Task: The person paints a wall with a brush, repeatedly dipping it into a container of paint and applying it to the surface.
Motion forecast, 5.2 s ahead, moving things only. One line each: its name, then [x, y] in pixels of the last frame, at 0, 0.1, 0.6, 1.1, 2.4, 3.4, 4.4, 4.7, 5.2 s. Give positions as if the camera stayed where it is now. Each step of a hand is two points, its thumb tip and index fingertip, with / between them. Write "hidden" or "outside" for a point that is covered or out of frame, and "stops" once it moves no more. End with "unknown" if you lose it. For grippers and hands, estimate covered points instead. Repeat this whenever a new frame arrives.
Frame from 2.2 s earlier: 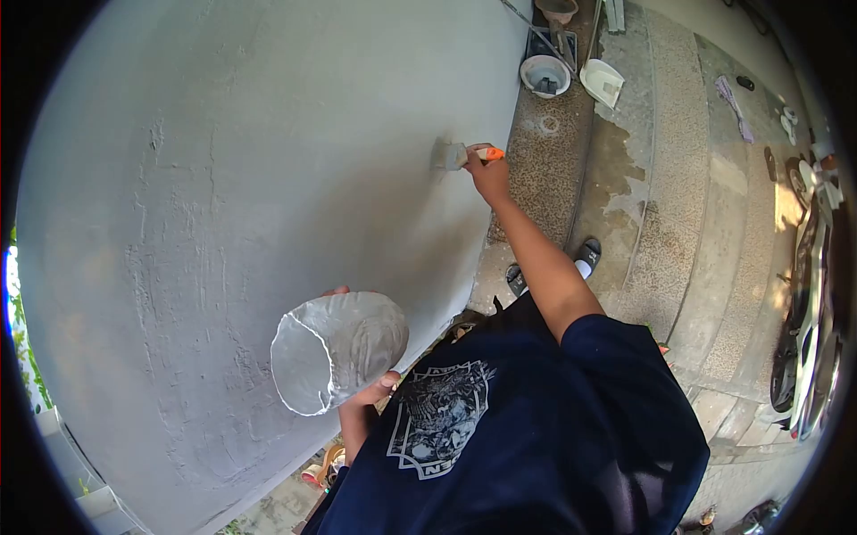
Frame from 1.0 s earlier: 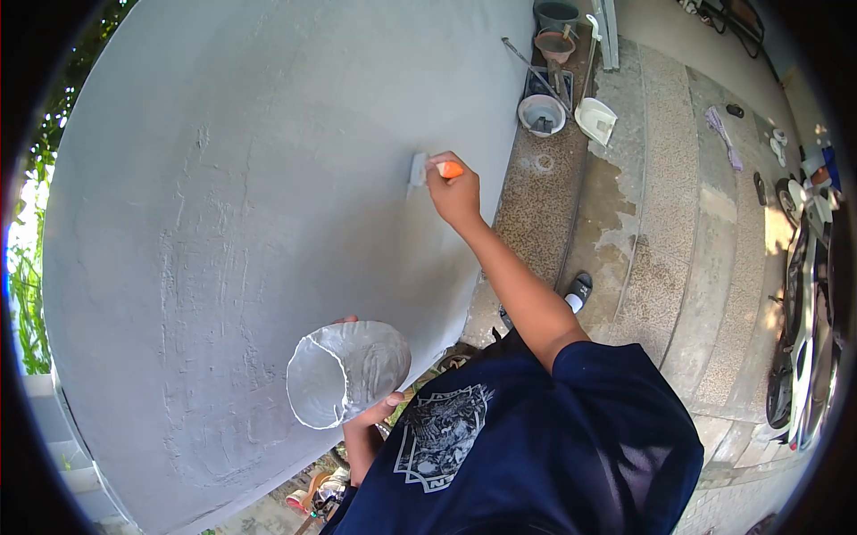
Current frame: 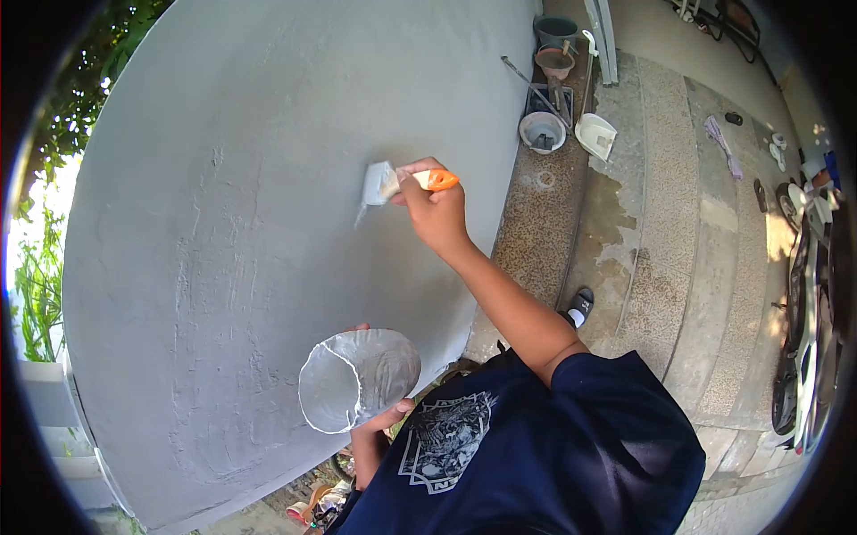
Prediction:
paintbrush with orange-tipped handle: [392, 183] [378, 159] [445, 208] [402, 182] [482, 257] hidden [833, 280] hidden hidden
paint-coated plastic cup: [359, 380] [358, 379] [355, 376] [349, 382] [419, 345] [728, 289] [765, 267] [767, 257] [786, 237]
right hand: [400, 179]/[398, 181] [398, 154]/[395, 153] [452, 202]/[453, 204] [422, 177]/[420, 175] [479, 255]/[480, 252] unknown

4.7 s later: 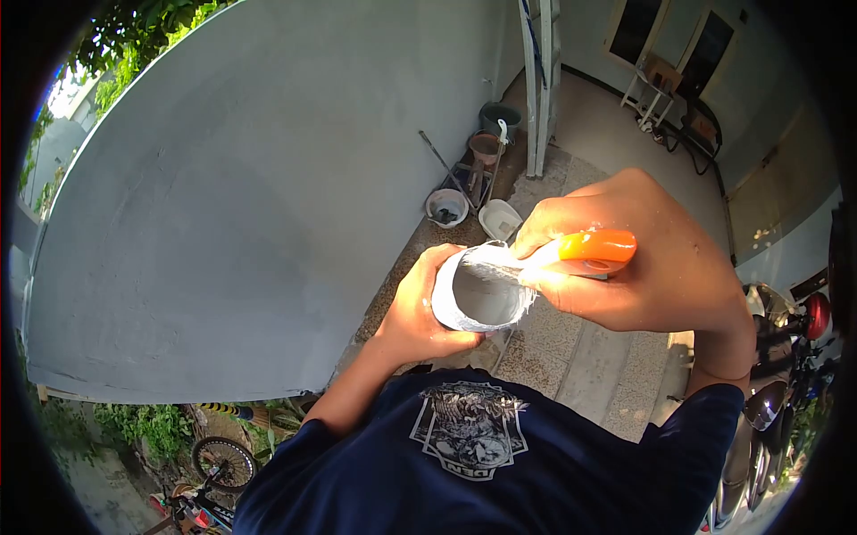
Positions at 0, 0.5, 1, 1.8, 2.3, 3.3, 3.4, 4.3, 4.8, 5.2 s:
paintbrush with orange-tipped handle: [542, 262] [540, 250] [552, 252] [617, 235] [552, 227] [334, 289] [339, 297] [328, 273] [255, 216] [341, 291]
paint-coated plastic cup: [482, 288] [483, 260] [496, 257] [500, 265] [420, 294] [232, 309] [228, 313] [224, 310] [220, 304] [230, 306]
left hand: [482, 335]/[463, 248] [501, 311]/[475, 231] [511, 302]/[485, 227] [511, 318]/[486, 235] [437, 335]/[399, 263] [261, 339]/[235, 285] [251, 344]/[230, 286] [250, 337]/[231, 288] [241, 335]/[230, 275] [255, 331]/[233, 283]
right hand: [561, 282]/[548, 258] [561, 271]/[550, 243] [576, 300]/[571, 283] [640, 252]/[647, 228] [591, 228]/[581, 218] [336, 289]/[338, 289] [338, 295]/[341, 295] [329, 272]/[330, 273] [264, 221]/[264, 219] [341, 289]/[342, 290]

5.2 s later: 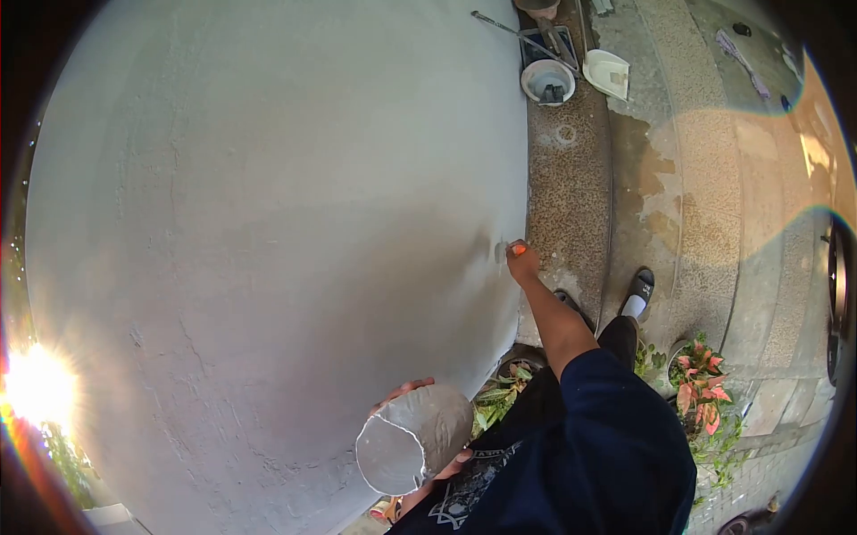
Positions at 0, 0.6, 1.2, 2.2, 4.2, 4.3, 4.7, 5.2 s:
paintbrush with orange-tipped handle: [509, 250] [441, 230] [429, 191] [369, 313] [728, 525] outside hidden [817, 320]
paint-coated plastic cup: [412, 437] [410, 429] [403, 426] [405, 455] [370, 423] [409, 413] [574, 347] [738, 294]
left hand: [474, 454]/[392, 391] [472, 450]/[396, 375] [459, 451]/[394, 373] [460, 477]/[388, 398] [499, 420]/[418, 382] unknown
right hand: [508, 248]/[510, 248] [455, 227]/[453, 226] [448, 186]/[445, 187] [391, 327]/[388, 317] outside unknown

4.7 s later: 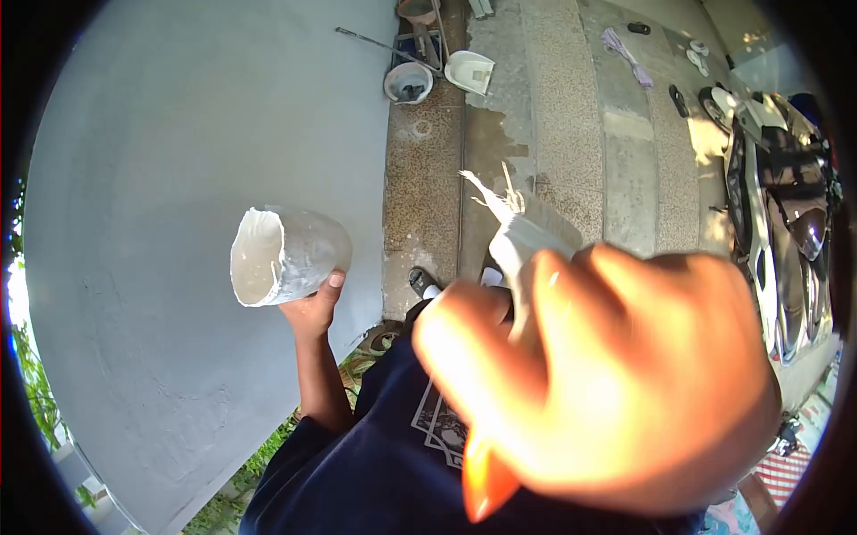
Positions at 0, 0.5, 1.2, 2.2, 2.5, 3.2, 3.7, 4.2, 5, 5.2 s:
paintbrush with orange-tipped handle: [525, 267] [649, 258] [614, 141] [450, 56] [390, 76] [547, 16] [565, 27] [740, 136] [654, 49] [632, 9]
paint-coated plastic cup: [288, 255] [364, 205] [392, 85] [425, 114] [475, 150] [530, 275] [543, 291] [561, 243] [540, 139] [527, 127]
left hand: [337, 273]/[302, 243] [428, 232]/[369, 191] [447, 112]/[391, 73] [468, 91]/[387, 117] [500, 117]/[432, 165] [568, 237]/[489, 328] [579, 259]/[503, 339] [595, 220]/[516, 279] [578, 137]/[489, 151] [564, 131]/[477, 145]
right hand: [535, 332]/[542, 297] [653, 253]/[654, 251] [622, 142]/[619, 141] [439, 43]/[443, 51] [388, 46]/[386, 61] outside outside [773, 71]/[736, 17] [669, 36]/[636, 19] outside

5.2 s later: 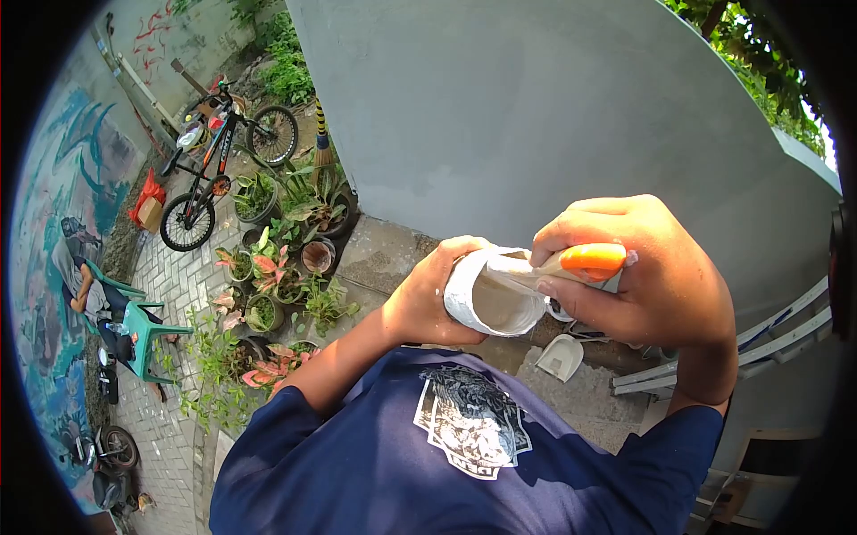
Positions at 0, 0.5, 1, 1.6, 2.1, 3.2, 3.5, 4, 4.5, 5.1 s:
paintbrush with orange-tipped handle: [542, 270] [578, 263] [575, 254] [588, 246] [566, 224] [455, 219] [471, 220] [536, 112] [499, 184] [524, 118]
paint-coated plastic cup: [494, 290] [504, 284] [504, 252] [487, 247] [386, 241] [297, 155] [324, 122] [368, 82] [389, 43] [401, 47]
left hand: [488, 327]/[488, 247] [498, 324]/[499, 242] [505, 308]/[505, 216] [486, 305]/[479, 217] [398, 295]/[380, 213] [320, 182]/[301, 152] [353, 146]/[325, 125] [390, 108]/[377, 89] [388, 67]/[401, 52] [385, 67]/[413, 43]
right hand: [555, 285]/[557, 266] [594, 281]/[591, 251] [601, 288]/[594, 266] [615, 276]/[626, 252] [599, 262]/[585, 246] [457, 232]/[452, 232] [473, 227]/[467, 232] [534, 124]/[533, 127] [500, 184]/[504, 192] [513, 122]/[512, 134]

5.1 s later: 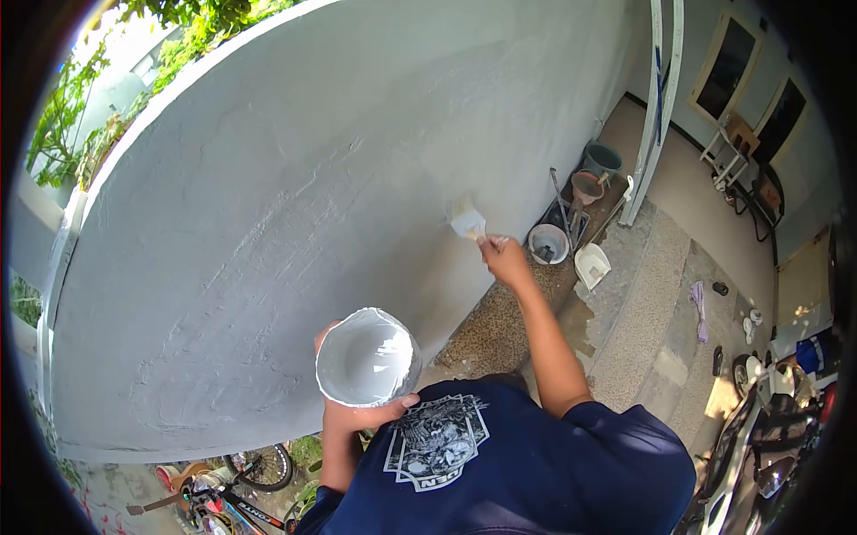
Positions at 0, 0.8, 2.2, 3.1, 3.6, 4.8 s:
paintbrush with orange-tipped handle: [473, 227] [465, 237] [462, 235] [486, 291] [497, 158] [472, 223]
paint-coated plastic cup: [367, 358] [381, 352] [435, 386] [417, 354] [435, 323] [439, 304]
left hand: [411, 398]/[358, 333] [438, 384]/[383, 329] [501, 402]/[415, 362] [481, 378]/[399, 339] [495, 354]/[423, 309] [505, 336]/[411, 280]
right hand: [479, 245]/[482, 250] [472, 250]/[471, 249] [471, 248]/[474, 252] [482, 291]/[488, 293] [517, 175]/[517, 194] [485, 231]/[489, 245]

